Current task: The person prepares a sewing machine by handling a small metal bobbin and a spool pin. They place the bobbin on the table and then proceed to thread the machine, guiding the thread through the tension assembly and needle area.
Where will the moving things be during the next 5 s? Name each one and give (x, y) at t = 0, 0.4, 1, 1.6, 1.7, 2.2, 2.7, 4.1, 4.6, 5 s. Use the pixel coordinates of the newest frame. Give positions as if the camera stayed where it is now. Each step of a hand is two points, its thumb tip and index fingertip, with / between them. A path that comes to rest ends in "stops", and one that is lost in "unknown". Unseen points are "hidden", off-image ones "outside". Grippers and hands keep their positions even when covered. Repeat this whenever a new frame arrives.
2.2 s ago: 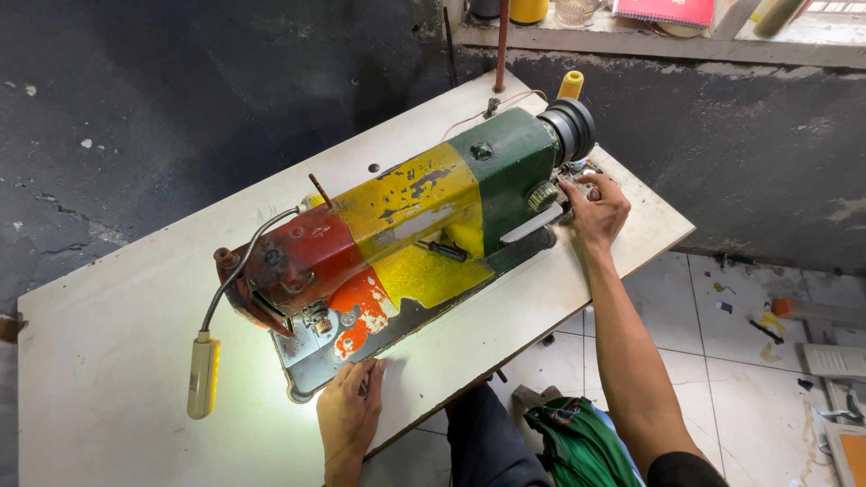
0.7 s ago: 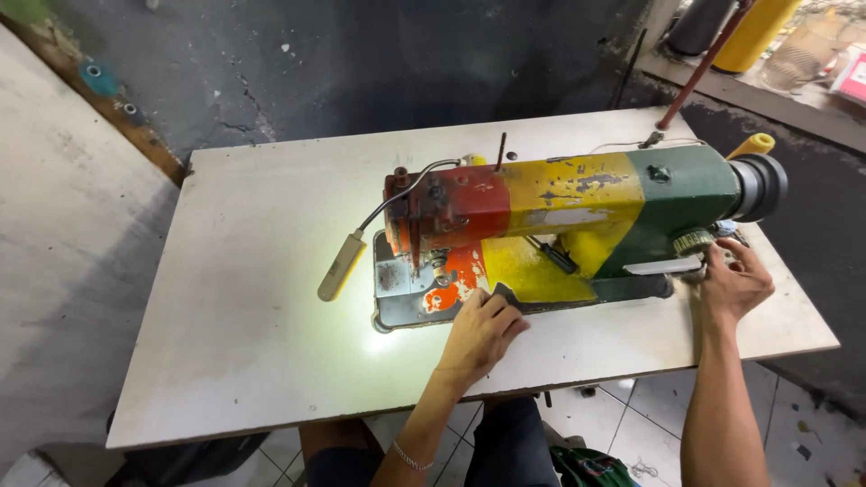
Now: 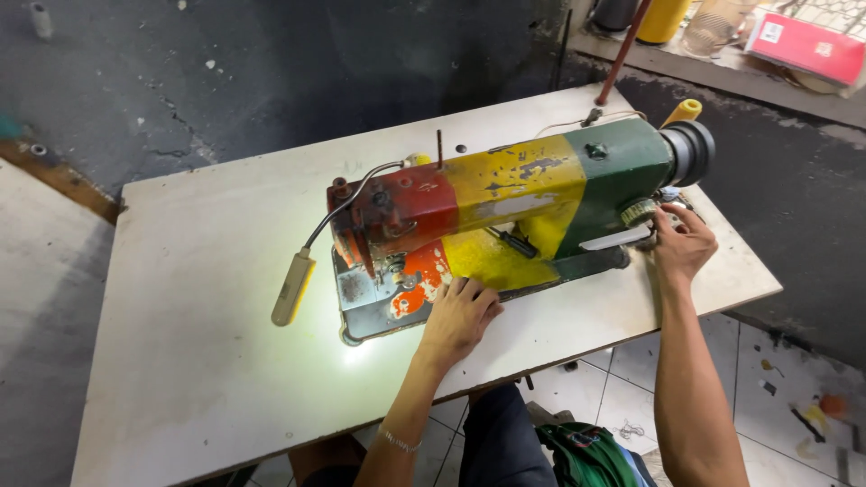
left hand: (499, 305)/(491, 302) (521, 300)/(513, 261) (527, 345)/(494, 302) (519, 315)/(512, 315) (519, 320)/(509, 320) (510, 315)/(502, 320) (504, 312)/(497, 316) stops
right hand: (657, 207)/(662, 203) (661, 206)/(665, 201) (658, 204)/(667, 215) (659, 204)/(672, 200) (658, 204)/(673, 197) (660, 204)/(678, 194) (659, 206)/(675, 195) (657, 203)/(671, 215) (658, 204)/(665, 217) (659, 204)/(661, 216)

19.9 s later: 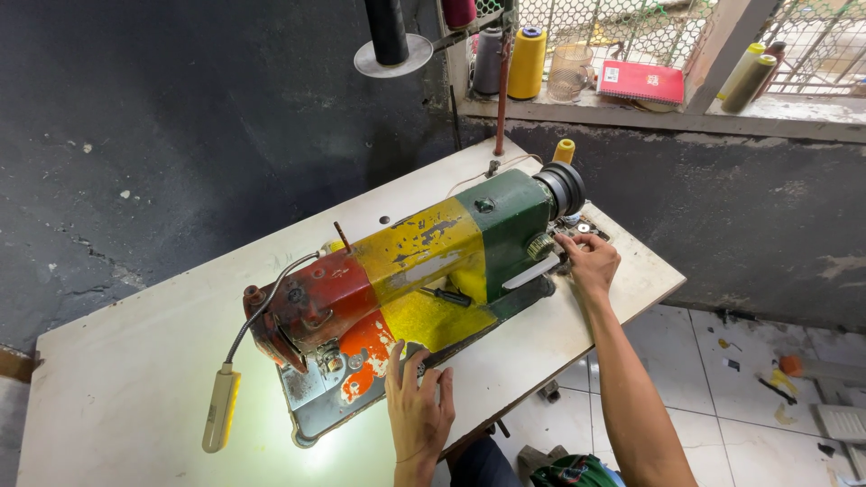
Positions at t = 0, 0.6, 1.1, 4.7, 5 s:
left hand: (447, 371)/(439, 379) (447, 369)/(439, 378) (447, 369)/(439, 380) (443, 358)/(434, 362) (443, 360)/(437, 367)

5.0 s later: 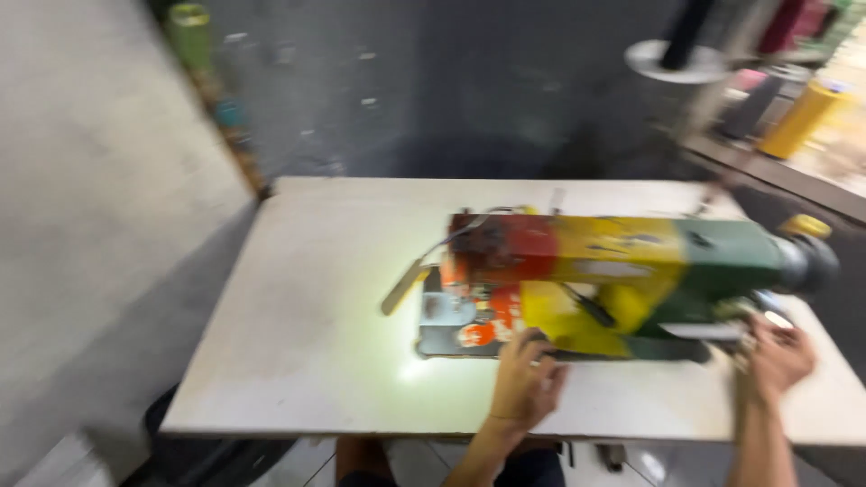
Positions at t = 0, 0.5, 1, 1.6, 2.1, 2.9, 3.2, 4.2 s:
left hand: (568, 367)/(558, 369) (573, 373)/(561, 375) (581, 384)/(561, 388) (576, 377)/(558, 383) (549, 371)/(555, 375) (574, 376)/(555, 383) stops
right hand: (746, 302)/(761, 320) (757, 317)/(770, 335) (756, 316)/(763, 340) (758, 317)/(767, 335) (759, 317)/(769, 336) (758, 318)/(775, 328) (757, 316)/(774, 313) (757, 314)/(767, 339)

